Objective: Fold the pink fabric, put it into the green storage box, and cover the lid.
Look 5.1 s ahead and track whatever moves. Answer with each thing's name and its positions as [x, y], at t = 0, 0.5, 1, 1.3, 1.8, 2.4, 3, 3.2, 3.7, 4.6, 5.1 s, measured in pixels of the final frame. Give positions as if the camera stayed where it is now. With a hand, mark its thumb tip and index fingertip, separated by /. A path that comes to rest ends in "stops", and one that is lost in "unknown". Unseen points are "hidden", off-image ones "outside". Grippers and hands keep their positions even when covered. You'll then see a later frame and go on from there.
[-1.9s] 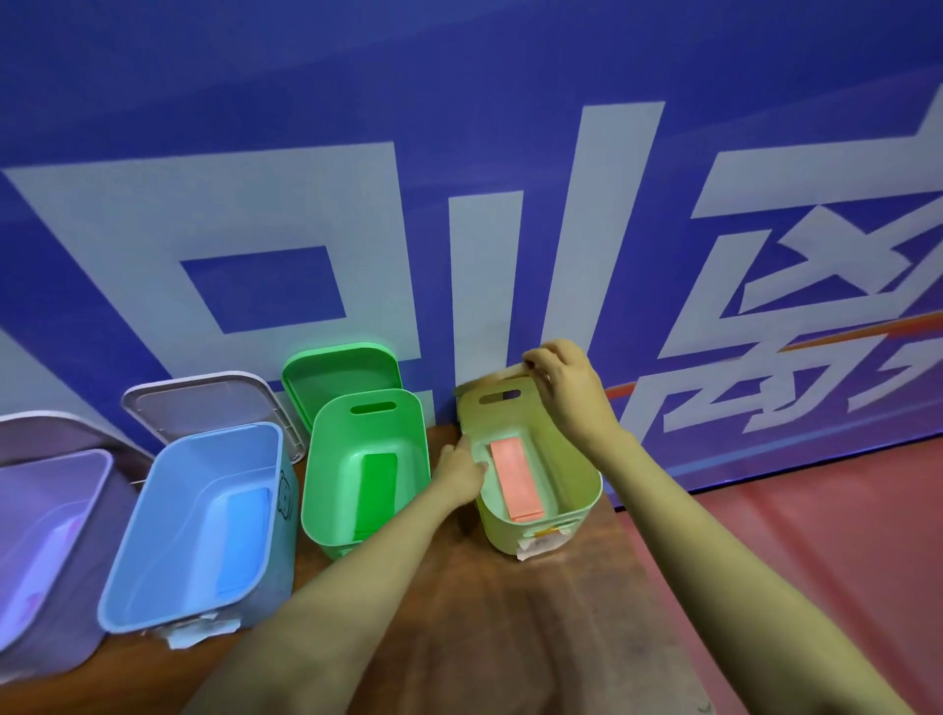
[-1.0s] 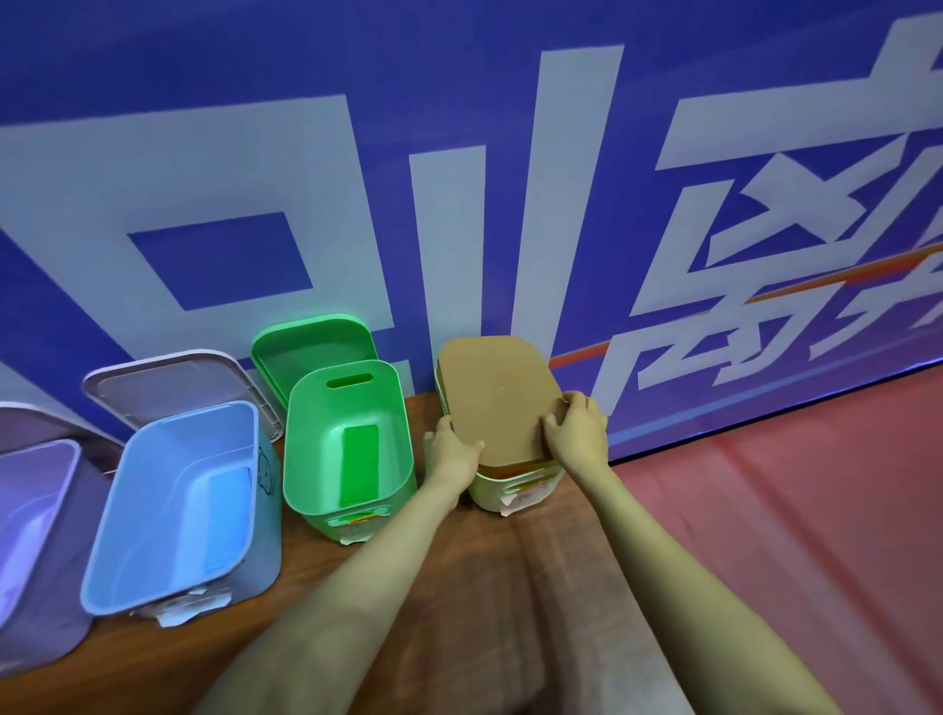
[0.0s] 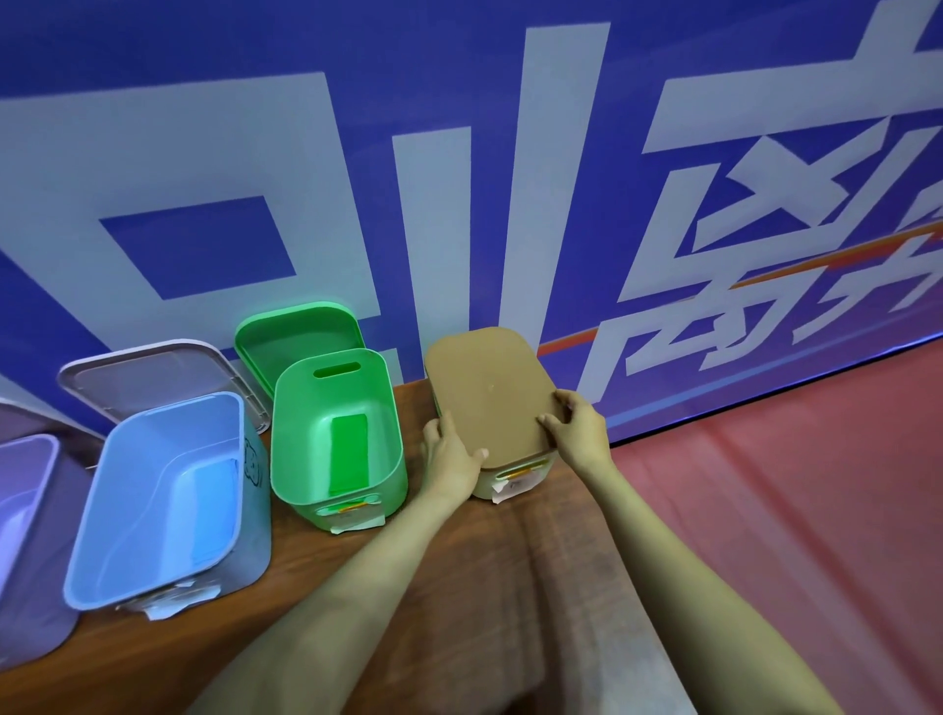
green plastic lid: [296, 341] [296, 341] [296, 341] [296, 341] [296, 341] [296, 341] [311, 343] [304, 350] [328, 400] [354, 421] [356, 425]
left hand: [482, 447]/[449, 412] [486, 436]/[458, 406] [463, 393]/[444, 365] [462, 391]/[444, 362] [397, 410]/[395, 399] [270, 477]/[281, 448] [267, 483]/[281, 462] [265, 481]/[280, 461] [252, 455]/[265, 449] [287, 475]/[278, 467] [298, 481]/[293, 435]
right hand: [541, 414]/[556, 391] [543, 412]/[552, 391] [498, 381]/[501, 357] [488, 379]/[497, 354] [444, 389]/[446, 383] [321, 348]/[299, 303] [341, 328]/[326, 321] [320, 324]/[323, 325] [350, 454]/[340, 433] [390, 439]/[398, 409] [396, 446]/[398, 419]

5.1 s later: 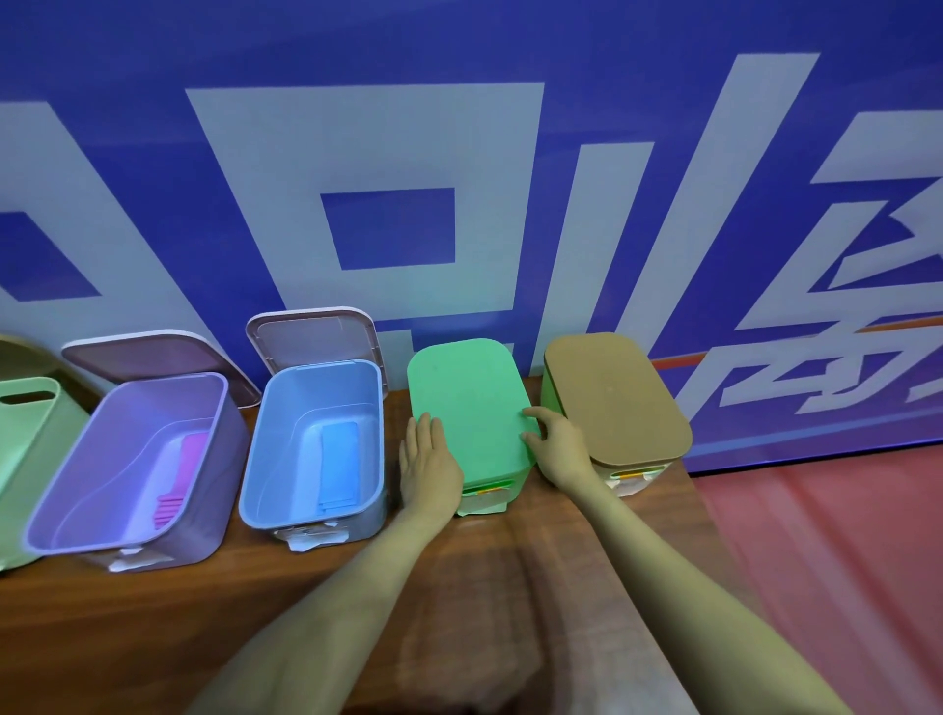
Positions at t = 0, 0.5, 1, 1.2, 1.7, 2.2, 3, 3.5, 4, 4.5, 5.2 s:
pale lilac plastic lid: [315, 342] [315, 342] [315, 342] [315, 342] [315, 342] [305, 343] [288, 382] [309, 414] [318, 435] stops
left hand: [433, 451]/[430, 409] [444, 426]/[440, 397] [449, 427]/[444, 396] [441, 423]/[442, 401] [251, 453]/[267, 422] [236, 469]/[254, 451] [231, 434]/[247, 430] [241, 460]/[253, 435] [244, 490]/[255, 461] [241, 499]/[247, 459] [281, 477]/[295, 443]
right hand: [526, 435]/[526, 409] [496, 397]/[488, 379] [475, 387]/[482, 361] [472, 388]/[476, 366] [332, 365]/[317, 330] [308, 316]/[316, 307] [321, 413]/[308, 402] [340, 423]/[360, 405] [352, 452]/[383, 418] [356, 460]/[382, 426] [375, 460]/[382, 433]

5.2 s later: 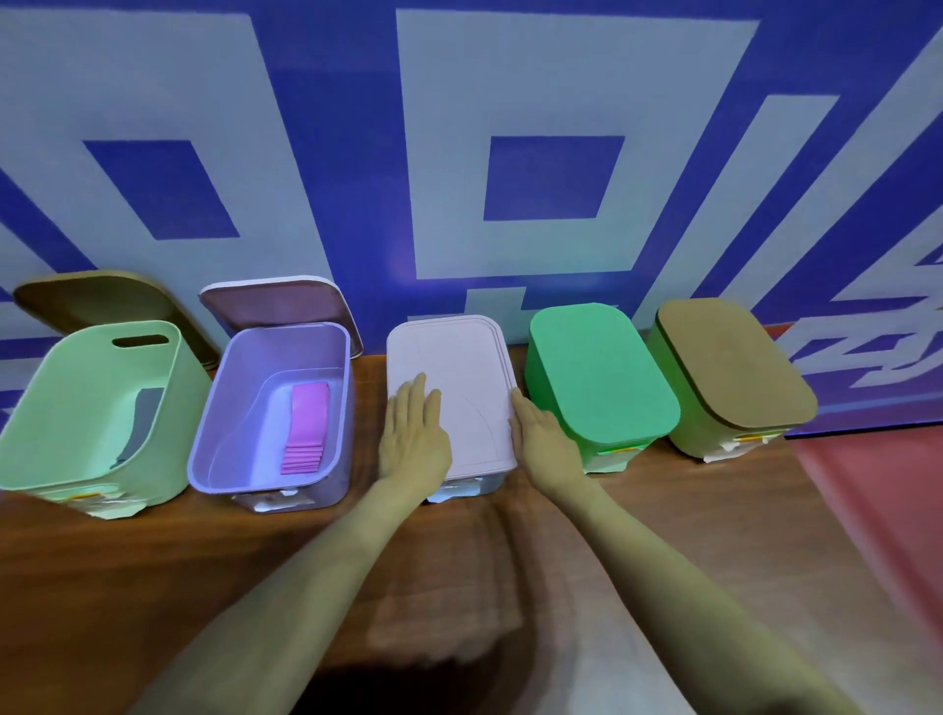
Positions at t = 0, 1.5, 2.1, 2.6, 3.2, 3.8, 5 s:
pale lilac plastic lid: [280, 307] [280, 307] [280, 307] [280, 307] [269, 305] [216, 333] [275, 402]
left hand: [429, 427]/[431, 395] [456, 423]/[433, 407] [435, 406]/[432, 397] [328, 367]/[343, 352] [190, 420]/[214, 398] [192, 419]/[211, 408] [190, 465]/[200, 429]
right hand: [516, 415]/[515, 388] [486, 363]/[501, 340] [466, 349]/[475, 342] [376, 331]/[376, 311] [297, 292]/[278, 279] [259, 341]/[231, 334] [326, 425]/[343, 390]

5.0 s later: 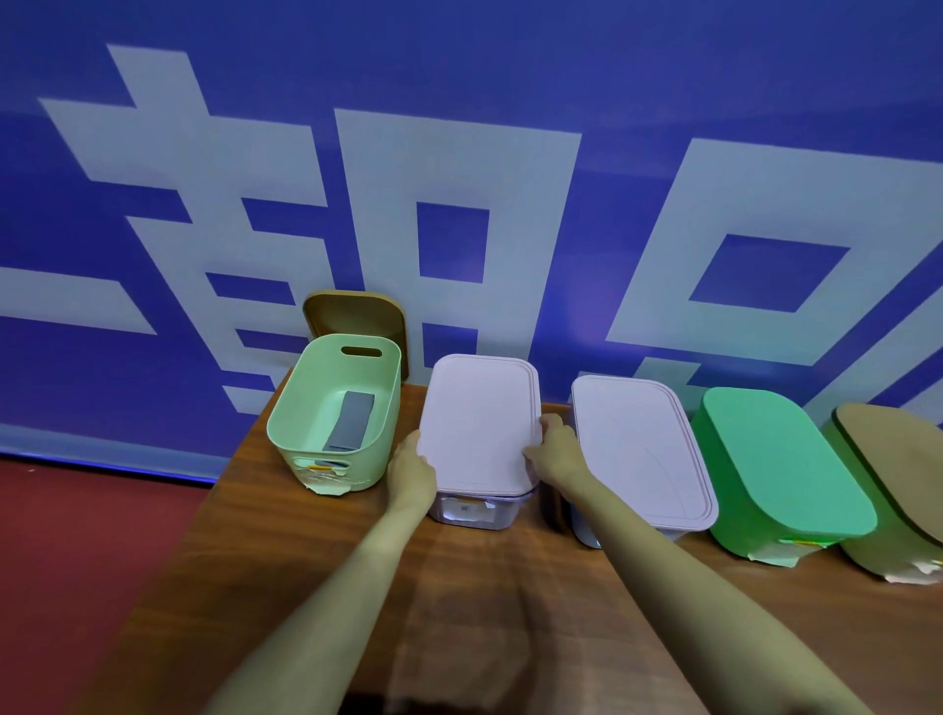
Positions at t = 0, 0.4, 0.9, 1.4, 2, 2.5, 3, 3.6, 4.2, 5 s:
brown plastic lid: [355, 318] [355, 318] [355, 318] [355, 318] [355, 318] [355, 318] [355, 318] [355, 318] [329, 317] [347, 377]
left hand: [414, 461]/[419, 433] [419, 456]/[425, 432] [495, 454]/[456, 415] [500, 450]/[458, 422] [476, 436]/[462, 426] [476, 438]/[458, 428] [435, 381]/[432, 375] [269, 399]/[282, 386] [267, 397]/[287, 392] [282, 385]/[281, 377]
right hand: [528, 451]/[539, 425] [534, 457]/[539, 431] [530, 459]/[540, 433] [522, 410]/[530, 381] [505, 408]/[519, 402] [499, 398]/[510, 375] [476, 374]/[474, 357] [355, 318]/[351, 276] [324, 292]/[335, 291] [349, 372]/[369, 366]

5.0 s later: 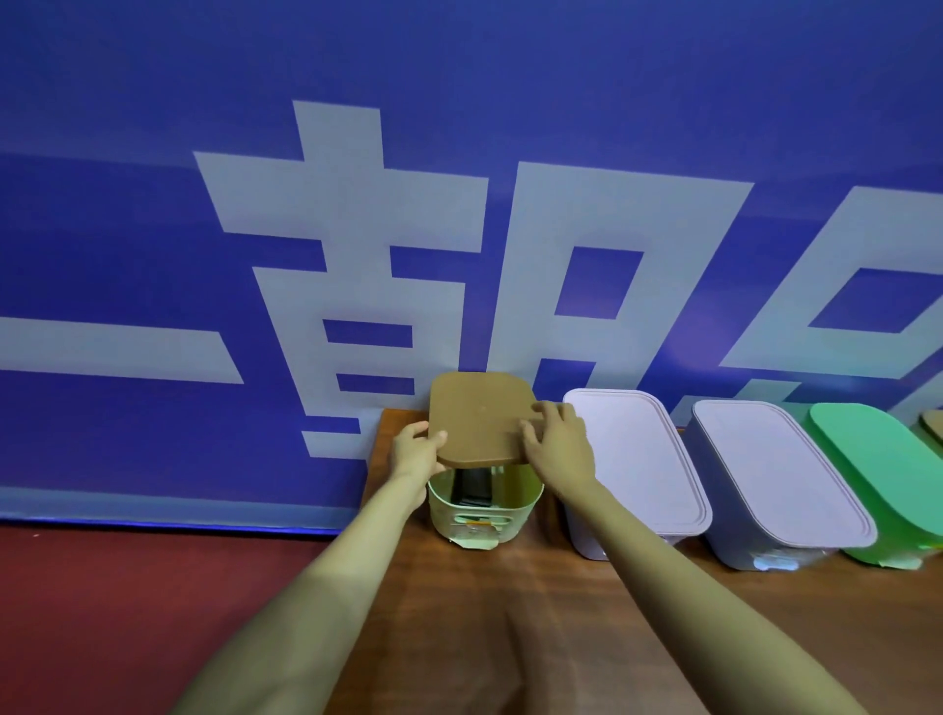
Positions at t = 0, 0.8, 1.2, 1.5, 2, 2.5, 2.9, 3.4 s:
brown plastic lid: [483, 419] [484, 438] [484, 440] [480, 438] [477, 442] [477, 447] stops
left hand: [442, 435]/[429, 425] [438, 475]/[422, 449] [442, 474]/[426, 450] [442, 472]/[431, 440] [456, 432]/[455, 402] [457, 432]/[452, 407] [450, 412]/[440, 382] [450, 414]/[440, 387]
right hand: [525, 419]/[533, 410] [518, 477]/[541, 447] [526, 484]/[533, 472] [523, 472]/[534, 464] [489, 433]/[494, 423] [488, 430]/[493, 415] [481, 410]/[488, 393] [478, 413]/[486, 398]

